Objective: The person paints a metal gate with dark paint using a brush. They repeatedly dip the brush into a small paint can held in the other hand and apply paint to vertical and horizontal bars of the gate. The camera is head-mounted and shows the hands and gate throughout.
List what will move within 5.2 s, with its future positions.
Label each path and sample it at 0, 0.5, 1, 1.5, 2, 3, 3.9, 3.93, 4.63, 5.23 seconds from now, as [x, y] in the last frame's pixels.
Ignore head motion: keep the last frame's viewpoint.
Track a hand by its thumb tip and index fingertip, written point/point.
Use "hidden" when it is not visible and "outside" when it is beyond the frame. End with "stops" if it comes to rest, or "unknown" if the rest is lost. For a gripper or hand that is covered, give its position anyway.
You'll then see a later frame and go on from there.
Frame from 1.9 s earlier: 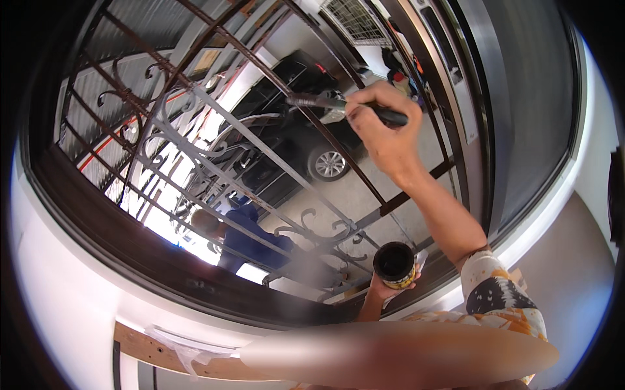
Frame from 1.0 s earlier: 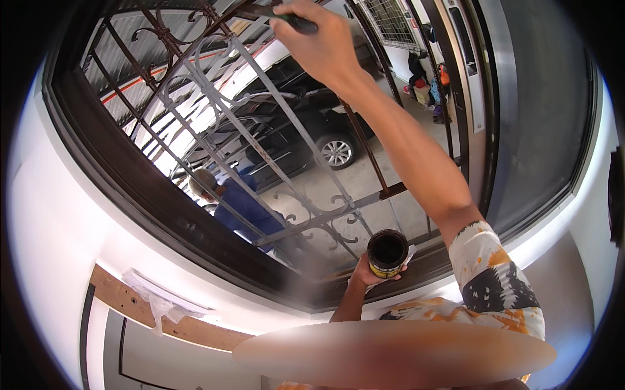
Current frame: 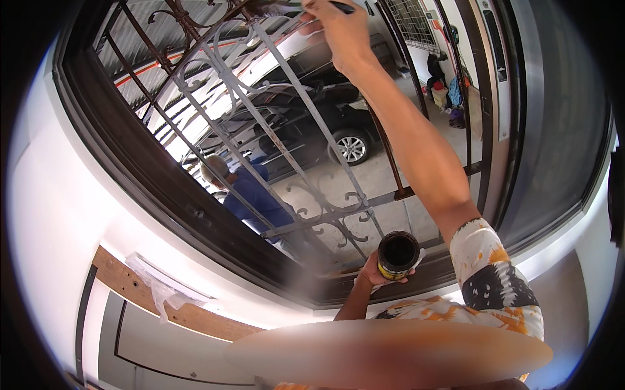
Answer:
paintbrush with dark handle: [298, 7] [284, 9] [388, 76] [430, 202] [425, 180] [451, 204] [392, 205] [391, 203] [390, 201] [395, 222]
small paint can with yellow label: [397, 255] [397, 255] [396, 256] [367, 257] [373, 259] [380, 258] [375, 263] stops
paint-stained white rag: [420, 257] [419, 258] [419, 257] [400, 270] [407, 268] [409, 265] [410, 269] [410, 268] [410, 266] [402, 274]
left hand: [382, 242]/[408, 246] [383, 242]/[408, 247] [386, 244]/[408, 250] [353, 248]/[379, 245] [359, 257]/[379, 252] stops
right hand: outside/[303, 6] [293, 7]/[293, 7] [395, 81]/[393, 73] [433, 205]/[433, 203] [422, 172]/[426, 176] [447, 205]/[449, 203] [394, 205]/[396, 204] [392, 201]/[394, 201] [396, 211]/[393, 202] [392, 227]/[390, 217]

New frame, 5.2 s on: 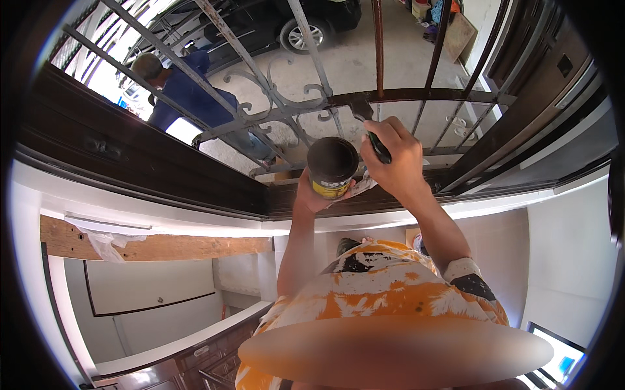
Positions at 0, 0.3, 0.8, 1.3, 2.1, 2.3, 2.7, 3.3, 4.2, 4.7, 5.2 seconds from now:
paintbrush with dark handle: [370, 132] [376, 127] [387, 118] [340, 157] [354, 144] [347, 160] [368, 161] [363, 147] [373, 123] [338, 132] [334, 126]
small paint can with yellow label: [332, 168] [333, 167] [340, 167] [346, 172] [327, 166] [325, 170] [330, 173] [331, 170] stops
paint-stained white rag: [361, 186] [366, 179] [375, 175] [370, 179] [362, 184] [353, 192] [353, 193] [364, 185] [367, 185] [345, 197] [344, 197]
left hand: [314, 163]/[338, 160] [318, 162]/[342, 164] [313, 159]/[346, 159] [321, 159]/[348, 156] [306, 164]/[328, 152] [303, 165]/[324, 155] [307, 163]/[326, 155] [309, 162]/[328, 154] [311, 163]/[331, 157] [325, 170]/[330, 157] [325, 173]/[331, 158]
right hand: [365, 137]/[365, 124] [375, 131]/[377, 122] [393, 115]/[391, 119] [337, 148]/[348, 150] [375, 149]/[357, 142] [379, 167]/[354, 164] [405, 169]/[384, 166] [382, 142]/[383, 137] [378, 128]/[381, 126] [332, 140]/[334, 134] [334, 134]/[340, 128]

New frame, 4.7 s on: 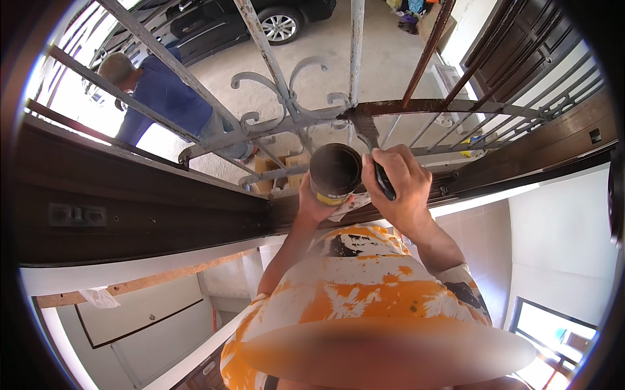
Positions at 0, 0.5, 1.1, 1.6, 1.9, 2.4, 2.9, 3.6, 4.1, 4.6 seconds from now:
paintbrush with dark handle: [372, 151] [366, 144] [406, 101] [399, 120] [427, 146] [418, 107] [403, 117] [401, 99] [363, 143] [368, 151]
small paint can with yellow label: [335, 174] [334, 173] [336, 174] [337, 173] [335, 174] [328, 174] [306, 175] [317, 175] [324, 174] [322, 176]
paint-stained white rag: [353, 205] [353, 205] [376, 185] [376, 185] [376, 186] [373, 187] [366, 191] [368, 190] [363, 195] [354, 200]
left hand: [333, 179]/[332, 162] [333, 183]/[333, 163] [330, 181]/[336, 165] [320, 172]/[336, 164] [310, 167]/[334, 159] [305, 167]/[335, 161] [291, 172]/[322, 167] stops
right hand: [364, 159]/[371, 155] [365, 152]/[375, 147] [410, 82]/[411, 97] [398, 117]/[405, 123] [427, 140]/[430, 143] [416, 97]/[423, 106] [397, 105]/[403, 107] [396, 80]/[406, 96] [359, 148]/[364, 137] [373, 169]/[370, 162]

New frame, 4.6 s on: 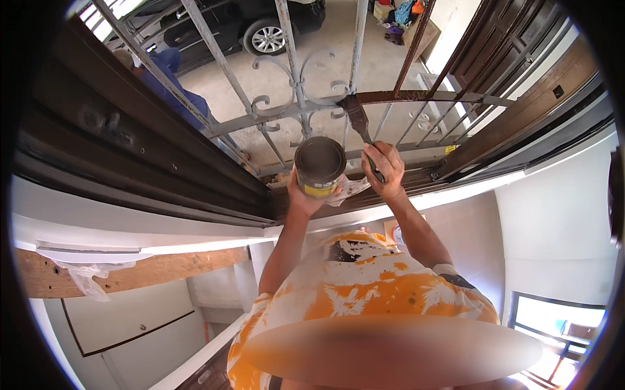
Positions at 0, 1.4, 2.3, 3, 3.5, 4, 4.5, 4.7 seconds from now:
paintbrush with dark handle: [364, 137] [339, 127] [333, 128] [332, 119] [362, 117] [369, 126] stops
small paint can with yellow label: [319, 168] [316, 167] [304, 169] [296, 171] [304, 170] [307, 176] [305, 182] [305, 181]
paint-stained white rag: [351, 189] [348, 191] [382, 164] [380, 167] [334, 200] [350, 189] stops
left hand: [293, 163]/[322, 155] [292, 163]/[320, 155] [292, 169]/[311, 159] [291, 170]/[304, 158] [298, 172]/[308, 157] [288, 168]/[314, 158] [282, 173]/[310, 161] [284, 172]/[311, 161]
right hand: [369, 155]/[367, 146] [338, 130]/[340, 116] [338, 161]/[335, 143] [329, 160]/[335, 140] [349, 127]/[363, 113] [377, 143]/[383, 130] [388, 146]/[383, 132] [384, 152]/[378, 137]

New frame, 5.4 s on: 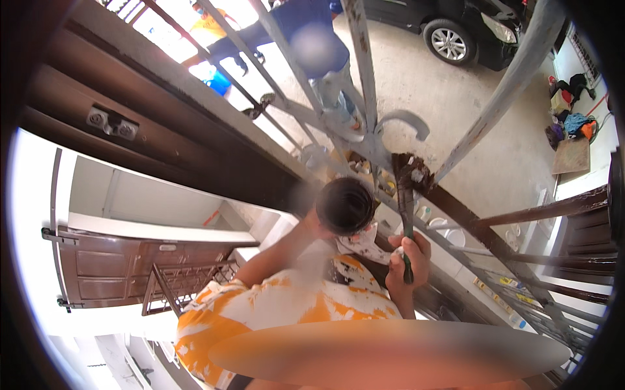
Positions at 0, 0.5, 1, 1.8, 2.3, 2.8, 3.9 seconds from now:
paintbrush with dark handle: [406, 219] [413, 229] [433, 219] [386, 187] [390, 186] [441, 230] [259, 324]
small paint can with yellow label: [345, 207] [355, 203] [371, 205] [373, 204] [378, 205] [380, 206] hidden
paint-stained white rag: [367, 246] [369, 247] [391, 252] [360, 245] [376, 246] [397, 249] hidden
left hand: [335, 183]/[361, 187] [345, 184]/[373, 194] [353, 183]/[381, 196] [358, 184]/[384, 196] [357, 183]/[385, 196] [358, 183]/[384, 197] [341, 176]/[365, 189]
right hand: [393, 258]/[406, 242] [385, 256]/[399, 249] [425, 221]/[440, 219] [356, 218]/[356, 210] [360, 220]/[361, 213] [430, 245]/[435, 241] [264, 354]/[289, 350]

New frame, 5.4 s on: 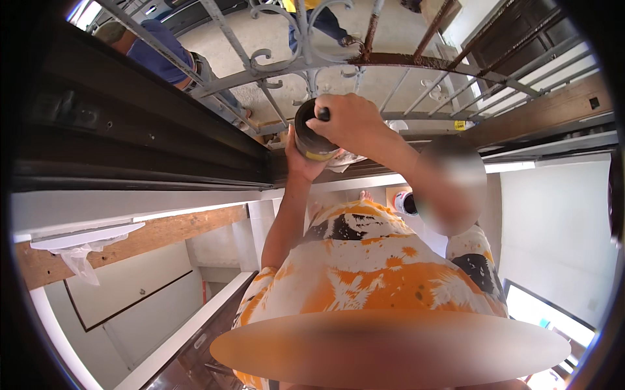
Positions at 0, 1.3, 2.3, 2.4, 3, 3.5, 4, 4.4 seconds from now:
paintbrush with dark handle: [321, 119] [373, 104] [385, 110] [380, 105] [378, 96] [393, 109] [387, 107] [377, 100]
small paint can with yellow label: [315, 133] [310, 124] [314, 130] [311, 130] [319, 128] [329, 128] [322, 121] [316, 125]
paint-stained white rag: [346, 160] [354, 145] [350, 152] [346, 152] [358, 144] [359, 148] [361, 141] [357, 140]
left hand: [286, 127]/[314, 113] [291, 122]/[318, 111] [323, 122]/[314, 111] [318, 121]/[310, 112] [290, 116]/[313, 105] [302, 120]/[315, 108] [297, 116]/[316, 103] [302, 115]/[321, 105]
right hand: [318, 119]/[327, 109] [384, 102]/[383, 99] [407, 119]/[399, 117] [401, 115]/[394, 111] [394, 103]/[387, 96] [413, 114]/[404, 114] [411, 113]/[406, 112] [385, 108]/[382, 98]

